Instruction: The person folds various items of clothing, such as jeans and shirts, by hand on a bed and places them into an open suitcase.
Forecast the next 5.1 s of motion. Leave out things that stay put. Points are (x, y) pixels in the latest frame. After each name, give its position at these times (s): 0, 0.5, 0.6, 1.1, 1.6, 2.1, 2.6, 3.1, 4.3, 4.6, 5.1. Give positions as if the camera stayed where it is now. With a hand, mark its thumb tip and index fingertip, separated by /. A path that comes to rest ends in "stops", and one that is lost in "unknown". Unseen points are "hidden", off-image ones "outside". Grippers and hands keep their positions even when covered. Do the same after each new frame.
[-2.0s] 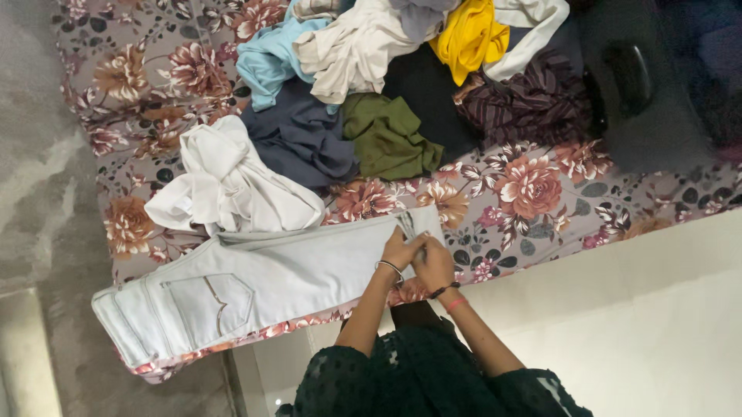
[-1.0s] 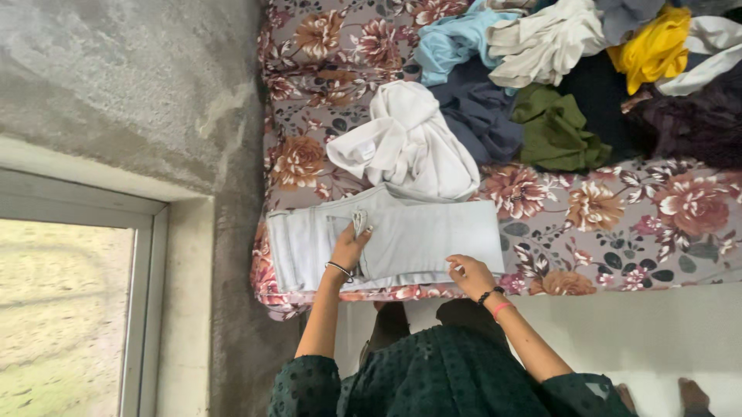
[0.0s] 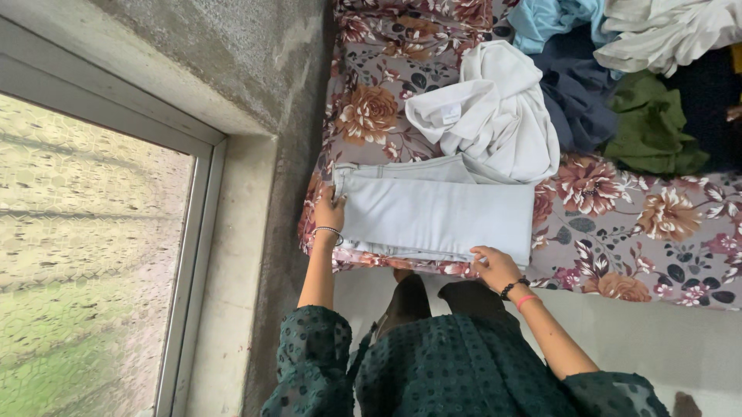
pale grey-white jeans: (434, 214) (438, 217) (437, 216) (435, 215) (436, 214) (439, 216) (473, 223) (591, 236) (626, 242) (614, 241) (620, 235)
left hand: (345, 197)/(337, 188) (350, 207)/(340, 204) (349, 207)/(340, 203) (356, 209)/(328, 196) (355, 211)/(332, 208) (357, 204)/(349, 200) (390, 219)/(378, 201) (497, 225)/(482, 215) (532, 256)/(512, 243) (513, 257)/(493, 239) (536, 222)/(540, 200)
right hand: (475, 264)/(473, 252) (473, 266)/(472, 254) (474, 266)/(473, 255) (481, 266)/(479, 253) (515, 243)/(534, 222) (525, 228)/(522, 229) (568, 235)/(563, 231) (701, 251)/(693, 248) (655, 302)/(646, 276) (667, 303)/(658, 280) (689, 265)/(688, 241)

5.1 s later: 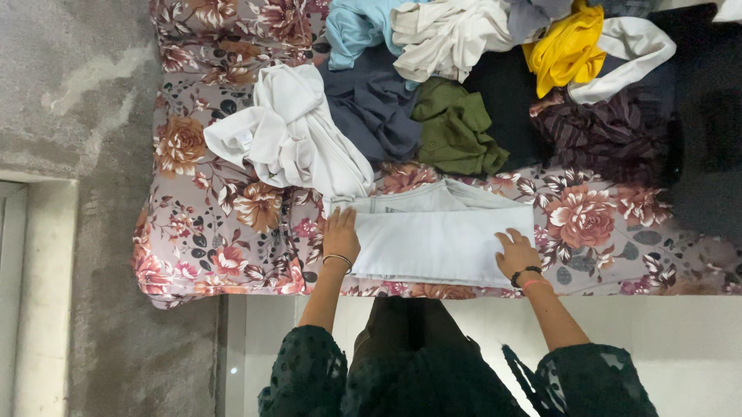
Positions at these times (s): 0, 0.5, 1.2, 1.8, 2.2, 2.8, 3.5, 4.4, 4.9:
pale grey-white jeans: (432, 236) (428, 238) (434, 236) (437, 235) (437, 243) (434, 236) (420, 238) (417, 240) (416, 244)
left hand: (352, 233)/(353, 212) (358, 223)/(352, 209) (357, 220)/(355, 210) (350, 239)/(337, 227) (351, 248)/(324, 237) (352, 248)/(338, 249) (390, 263)/(379, 228) (405, 279)/(391, 247) (447, 268)/(432, 251)
right hand: (499, 256)/(498, 234) (499, 229)/(492, 202) (511, 216)/(507, 214) (487, 258)/(484, 232) (474, 292)/(473, 266) (457, 297)/(451, 273) (492, 281)/(496, 255) (489, 259)/(503, 230) (496, 273)/(494, 265)

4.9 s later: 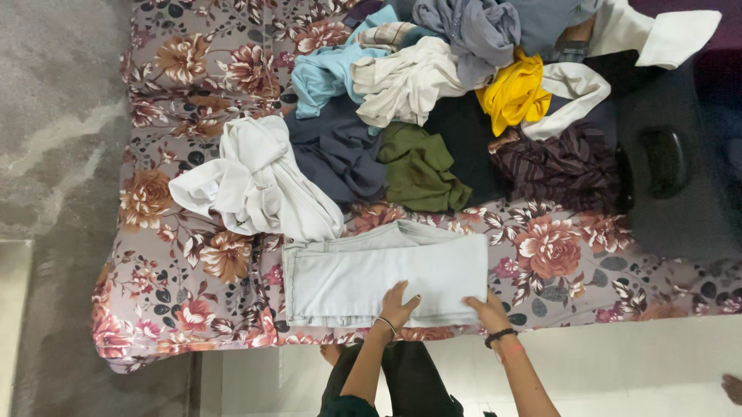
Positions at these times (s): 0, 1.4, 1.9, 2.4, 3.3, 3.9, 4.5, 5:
pale grey-white jeans: (387, 276) (333, 266) (332, 266) (329, 264) (325, 263) (338, 262) (368, 271) (376, 281)
left hand: (420, 298)/(406, 281) (294, 284)/(290, 265) (289, 268)/(287, 258) (303, 290)/(296, 248) (293, 301)/(287, 245) (305, 281)/(294, 275) (347, 310)/(345, 311) (337, 284)/(323, 269)
right hand: (466, 300)/(464, 292) (298, 325)/(296, 293) (354, 320)/(362, 294) (360, 318)/(363, 308) (336, 262)/(349, 235) (363, 286)/(379, 288) (375, 302)/(396, 289) (385, 317)/(384, 310)

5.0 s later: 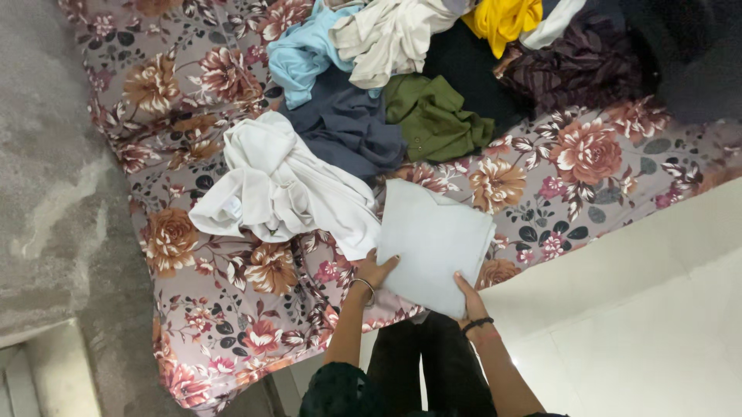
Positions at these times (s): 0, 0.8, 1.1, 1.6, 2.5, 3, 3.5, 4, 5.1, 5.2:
pale grey-white jeans: (434, 246) (529, 255) (662, 230) outside outside outside outside outside outside outside
left hand: (398, 261)/(375, 252) (472, 251)/(465, 252) (581, 225)/(561, 219) outside/(719, 145) outside outside outside outside outside/(721, 16) outside/(721, 12)
right hand: (458, 277)/(450, 272) (545, 259)/(530, 256) (659, 244)/(634, 235) outside outside outside outside outside outside outside

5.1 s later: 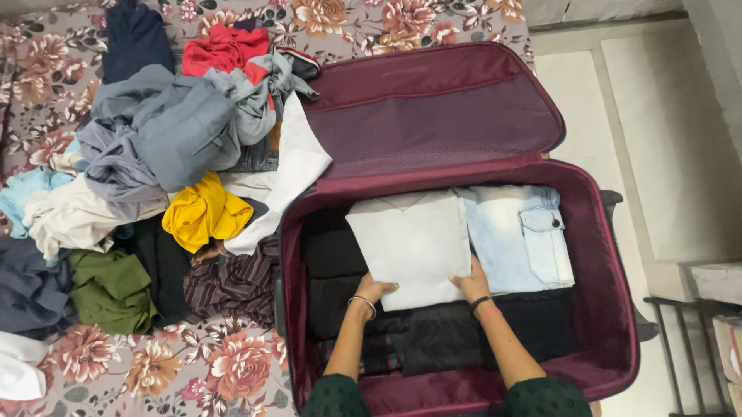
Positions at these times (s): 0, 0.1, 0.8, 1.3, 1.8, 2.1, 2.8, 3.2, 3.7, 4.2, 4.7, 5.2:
left hand: (397, 288)/(391, 272) (398, 287)/(391, 269) (403, 271)/(381, 212) (404, 268)/(384, 207) (405, 297)/(395, 264) (404, 326)/(392, 294) (348, 411)/(336, 377) outside outside/(182, 400) (147, 372)/(143, 338) (164, 266)/(168, 238) (158, 197)/(159, 167)
right hand: (452, 278)/(464, 255) (454, 277)/(469, 254) (426, 232)/(433, 200) (428, 229)/(434, 201) (428, 288)/(433, 255) (412, 328)/(414, 294) (350, 416)/(344, 379) outside/(256, 413) outside/(187, 401) (151, 374)/(147, 341) (176, 270)/(178, 240) (195, 160)/(241, 144)

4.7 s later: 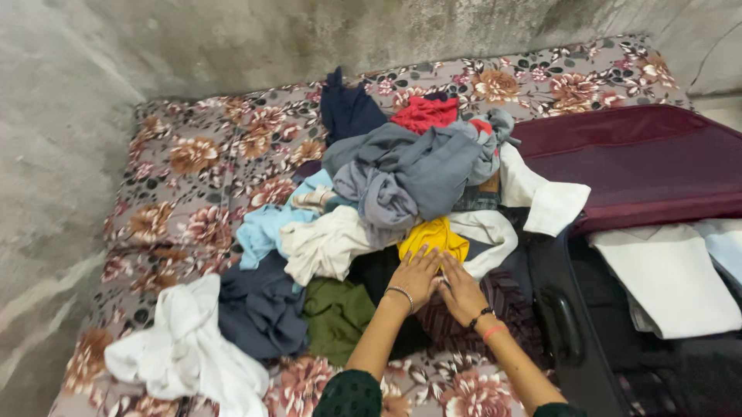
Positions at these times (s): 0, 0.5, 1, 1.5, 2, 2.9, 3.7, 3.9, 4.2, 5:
faded dark grey jeans: (481, 197) (481, 197) (481, 197) (484, 204) (479, 204) (444, 135) (400, 214) (413, 272) (436, 374) outside
slate grey garment: (420, 162) (417, 153) (363, 167) (321, 188) (321, 188) (321, 188) (321, 188) (321, 188) (321, 188) hidden
lavender grey garment: (377, 198) (377, 198) (376, 197) (355, 233) stops
yellow garment: (434, 241) (434, 241) (434, 241) (434, 241) (434, 241) (413, 233) (431, 251) stops
left hand: (438, 281)/(438, 254) (419, 218)/(423, 191) (410, 196)/(404, 193) (444, 203)/(451, 189) (458, 222)/(464, 208) (413, 170)/(406, 168) (323, 260)/(331, 250) (313, 289)/(320, 281) (300, 330)/(306, 317) (92, 404)/(96, 392)
right hand: (441, 286)/(445, 257) (431, 190)/(466, 179) (388, 230)/(386, 216) (479, 222)/(496, 211) (478, 201)/(487, 206) (443, 178)/(438, 179) (460, 199)/(466, 178) (518, 227)/(520, 206) outside/(524, 392) outside

